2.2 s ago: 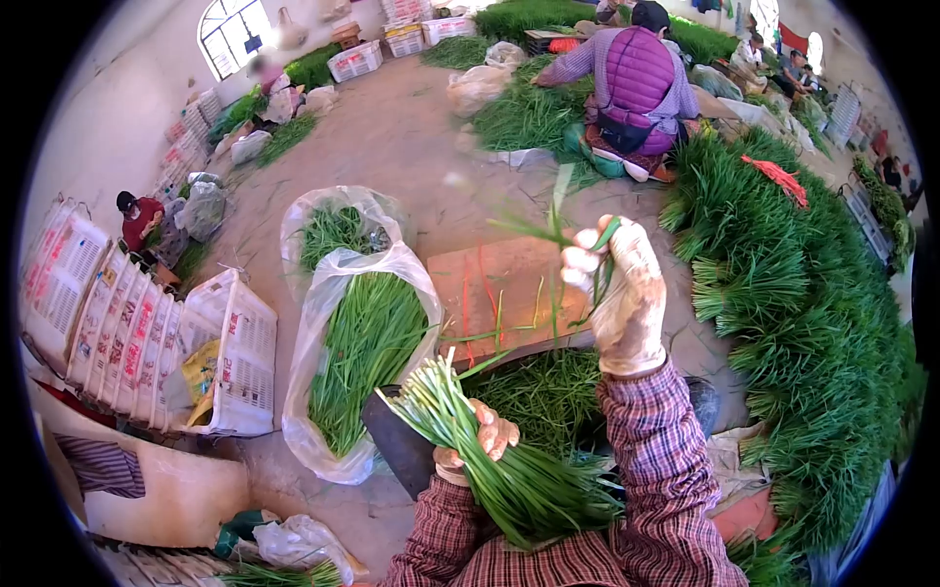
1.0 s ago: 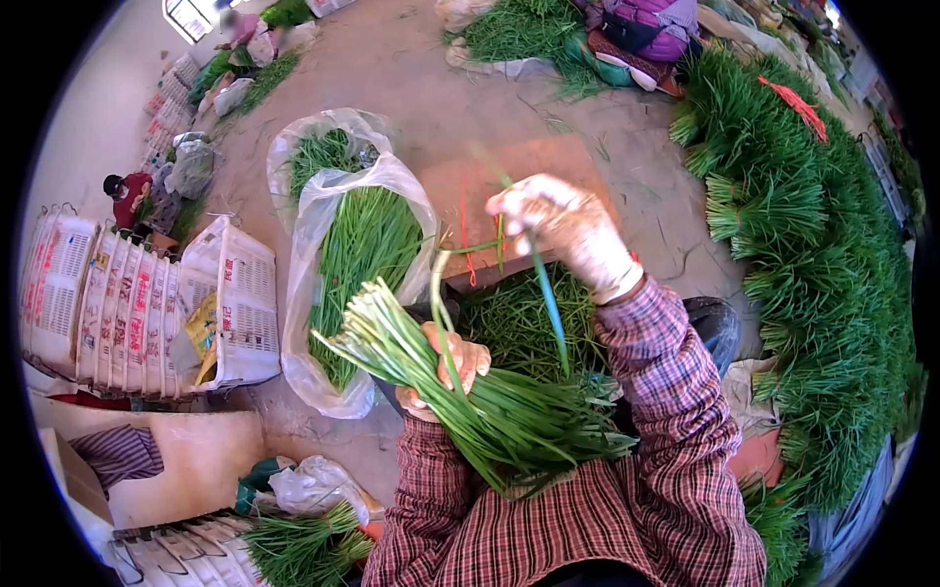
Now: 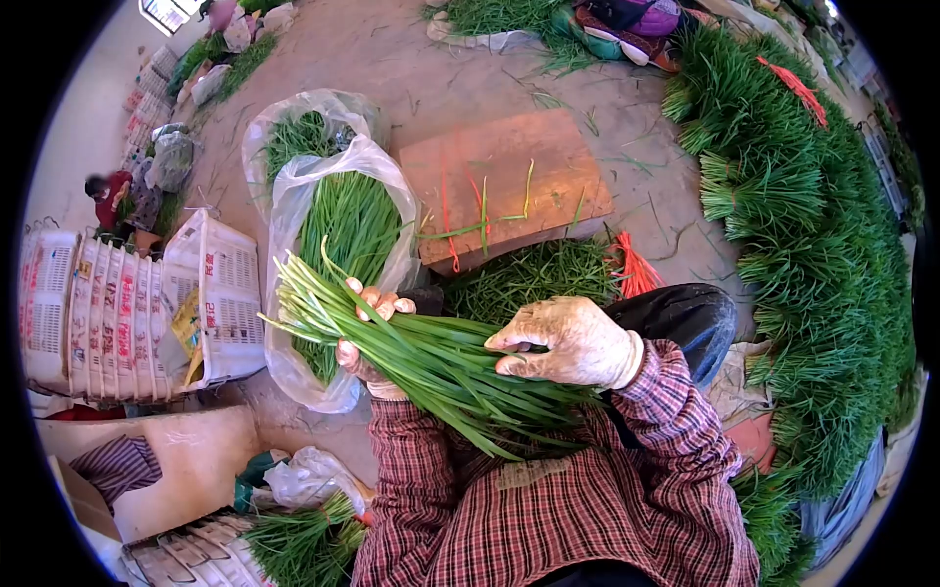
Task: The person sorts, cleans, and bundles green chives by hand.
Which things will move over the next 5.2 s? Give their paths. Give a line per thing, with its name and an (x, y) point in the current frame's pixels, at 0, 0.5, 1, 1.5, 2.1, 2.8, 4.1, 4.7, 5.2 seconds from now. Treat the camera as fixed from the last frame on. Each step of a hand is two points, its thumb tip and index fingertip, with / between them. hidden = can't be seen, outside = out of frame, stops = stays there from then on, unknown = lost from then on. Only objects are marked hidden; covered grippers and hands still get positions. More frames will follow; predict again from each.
bunch of green chives: (419, 357) (426, 367) (422, 360) (427, 362) (434, 369) (436, 368) (446, 367) (454, 351) (433, 348)
left hand: (347, 353)/(352, 286) (354, 357)/(357, 293) (345, 355)/(348, 284) (351, 355)/(358, 283) (369, 357)/(380, 282) (368, 354)/(377, 284) (378, 350)/(385, 282) (393, 339)/(398, 274) (372, 334)/(375, 273)
right hand: (509, 370)/(499, 346) (527, 342)/(509, 343) (533, 418)/(522, 401) (521, 391)/(517, 361) (510, 361)/(514, 341) (537, 351)/(530, 324) (527, 362)/(521, 355) (536, 313)/(531, 291) (528, 371)/(530, 342)

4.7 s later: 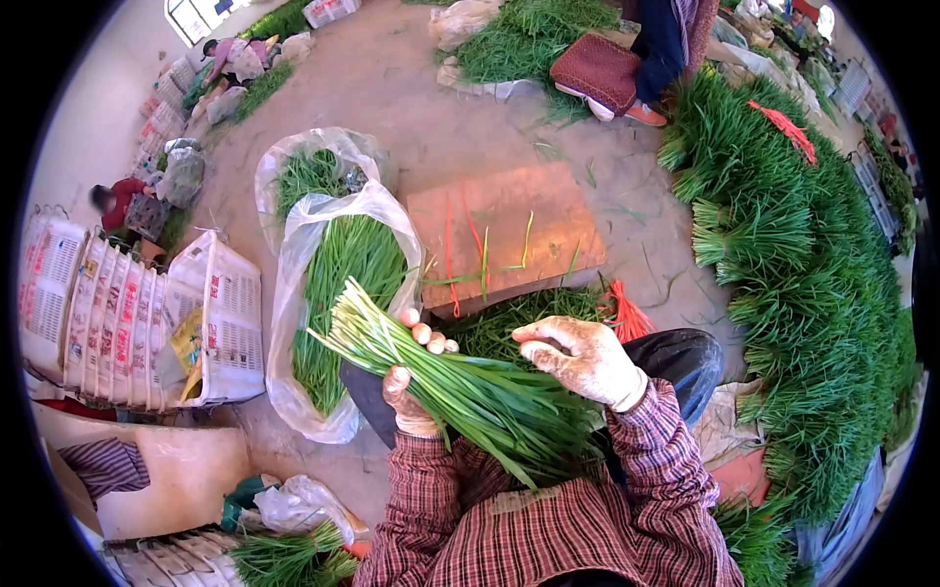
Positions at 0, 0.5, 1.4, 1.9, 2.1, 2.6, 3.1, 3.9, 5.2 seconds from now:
bunch of green chives: (455, 387) (436, 385) (448, 404) (467, 418) (469, 420) (472, 414) (461, 402) (476, 419) (490, 393)
left hand: (401, 374)/(408, 316) (382, 369)/(386, 314) (400, 393)/(427, 330) (434, 411)/(471, 355) (439, 410)/(471, 362) (432, 402)/(464, 341) (410, 394)/(425, 312) (439, 416)/(479, 337) (469, 389)/(486, 339)
right hand: (530, 356)/(526, 337) (521, 408)/(524, 382) (563, 385)/(565, 362) (551, 265)/(526, 260) (572, 165)/(544, 161) (591, 244)/(572, 240) (535, 380)/(528, 369) (526, 198)/(510, 193) (488, 345)/(508, 339)

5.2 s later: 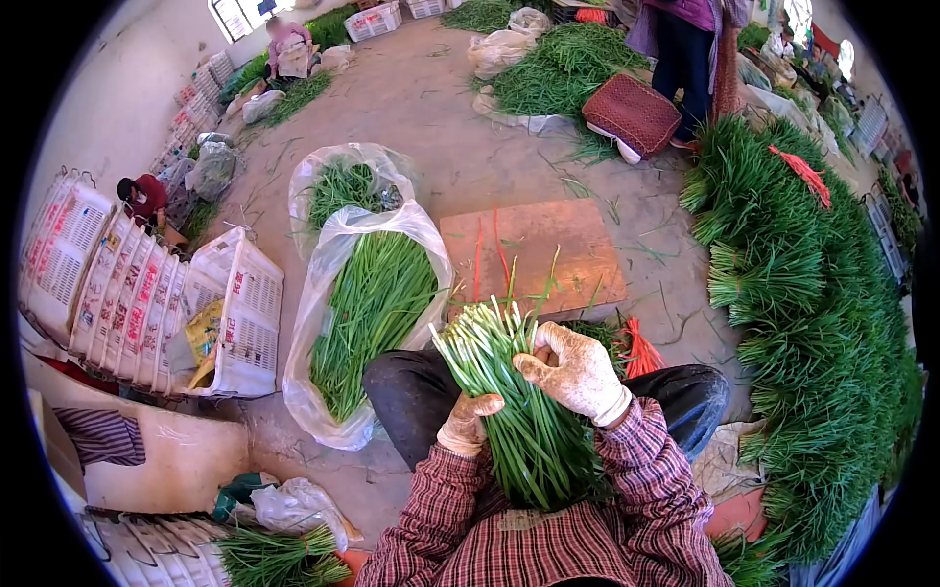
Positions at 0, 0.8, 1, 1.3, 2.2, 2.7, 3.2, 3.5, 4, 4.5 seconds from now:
bunch of green chives: (517, 408) (514, 416) (510, 422) (517, 422) (531, 413) (539, 415) (543, 419) stops
left hand: (499, 402)/(515, 359) (502, 412)/(514, 370) (510, 428)/(519, 380) (517, 437)/(528, 384) (528, 402)/(532, 364) (538, 405)/(543, 366) (540, 412)/(544, 373) (544, 419)/(549, 371) (542, 422)/(551, 371) (533, 413)/(549, 369)
right hand: (521, 363)/(539, 358) (519, 371)/(524, 360) (518, 380)/(522, 365) (527, 384)/(528, 365) (547, 358)/(544, 342) (531, 375)/(543, 351) (543, 367)/(553, 356) (544, 373)/(556, 361) (549, 375)/(557, 368) (545, 397)/(546, 386)

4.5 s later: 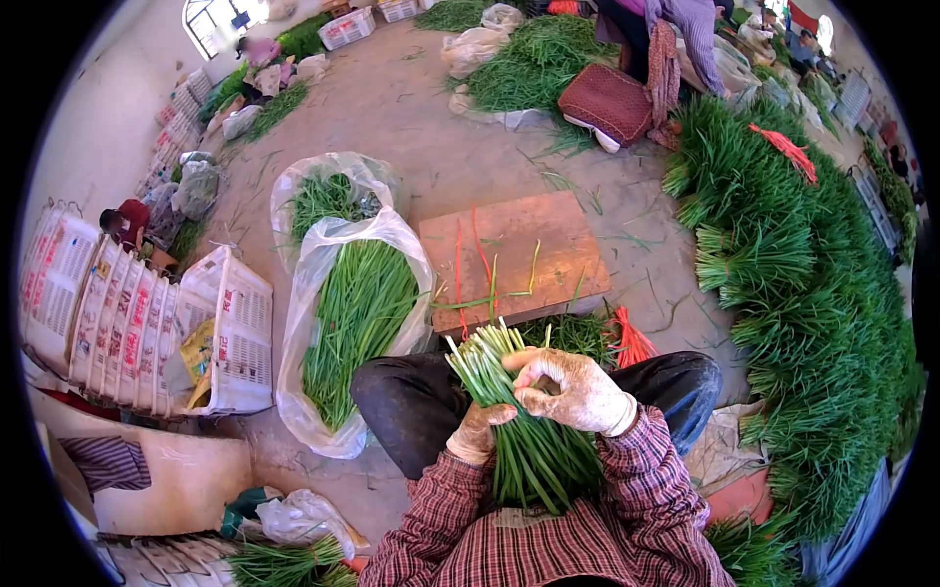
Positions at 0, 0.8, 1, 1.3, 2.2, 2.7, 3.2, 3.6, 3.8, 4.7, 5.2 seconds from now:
bunch of green chives: (523, 423) (528, 420) (530, 419) (531, 427) (542, 429) (538, 427) (533, 426) (539, 405) (537, 426) (545, 426) (548, 431)
left hand: (512, 414)/(529, 367) (507, 417)/(532, 367) (508, 419)/(536, 368) (510, 422)/(532, 380) (526, 436)/(558, 380) (525, 431)/(557, 380) (521, 431)/(553, 384) (519, 421)/(548, 381) (519, 432)/(549, 382) (527, 434)/(564, 381) (510, 424)/(537, 380)
right hand: (522, 397)/(523, 386) (761, 194)/(748, 185) (678, 295)/(681, 276) (538, 393)/(530, 363) (560, 343)/(545, 313) (553, 355)/(551, 347) (568, 352)/(568, 326) (568, 324)/(568, 300) (664, 230)/(659, 221) (610, 323)/(607, 280) (490, 368)/(475, 339)

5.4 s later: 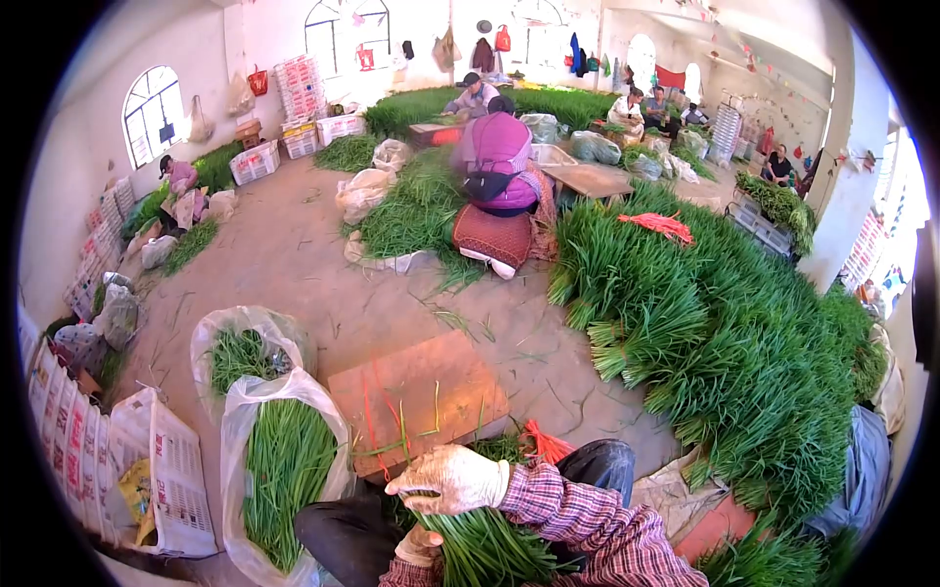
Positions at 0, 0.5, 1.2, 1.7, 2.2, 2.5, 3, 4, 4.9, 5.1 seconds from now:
bunch of green chives: (477, 543) (471, 532) (473, 532) (469, 539) (458, 549) (455, 555) (453, 553) (450, 550) (327, 499) (323, 495)
left hand: (441, 534)/(454, 495) (450, 537)/(468, 492) (449, 526)/(463, 493) (463, 527)/(456, 490) (460, 545)/(433, 494) (403, 510)/(430, 503) (457, 477)/(466, 483) (457, 528)/(444, 500) (273, 503)/(268, 476) (276, 503)/(272, 477)
right hand: (412, 504)/(392, 488) (473, 430)/(459, 414) (440, 501)/(426, 447) (431, 506)/(422, 462) (424, 533)/(406, 494) (420, 547)/(402, 499) (433, 562)/(409, 503) (397, 516)/(377, 476) (418, 436)/(396, 419) (415, 429)/(403, 421)

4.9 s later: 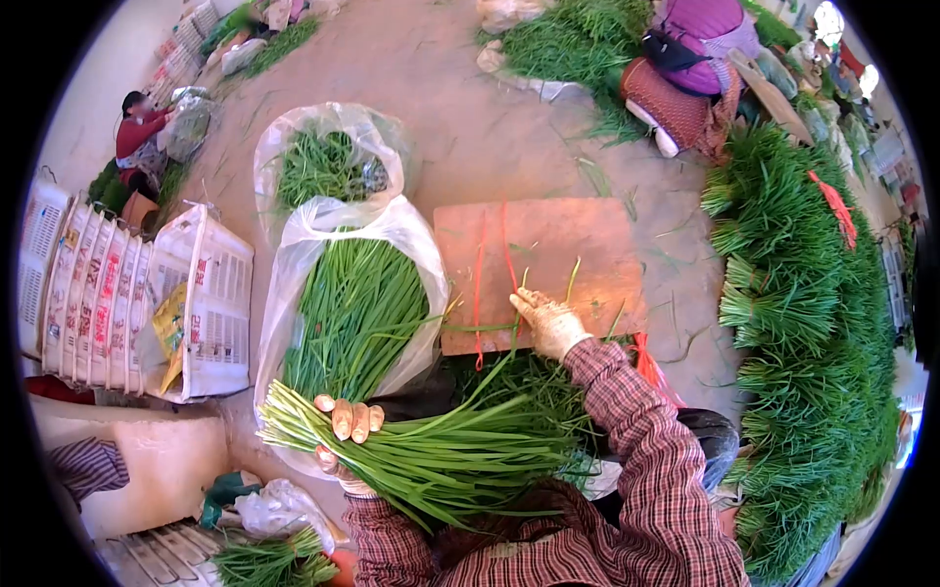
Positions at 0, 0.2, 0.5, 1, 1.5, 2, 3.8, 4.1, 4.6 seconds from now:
red tie string: (508, 257) (520, 256) (525, 254) (523, 252) (530, 264) (538, 329) hidden (563, 386) (602, 266)
left hand: (326, 450)/(323, 398) (331, 451)/(329, 401) (342, 451)/(340, 399) (353, 446)/(352, 394) (362, 447)/(358, 390) (367, 446)/(364, 391) (394, 436)/(418, 347) (383, 459)/(396, 376) (379, 467)/(377, 406)
right hand: (535, 328)/(514, 296) (535, 317)/(522, 300) (535, 313)/(529, 305) (543, 307)/(538, 297) (545, 329)/(544, 318) (561, 361)/(568, 354) (570, 382)/(572, 382) (572, 400)/(575, 399) (627, 342)/(618, 340)

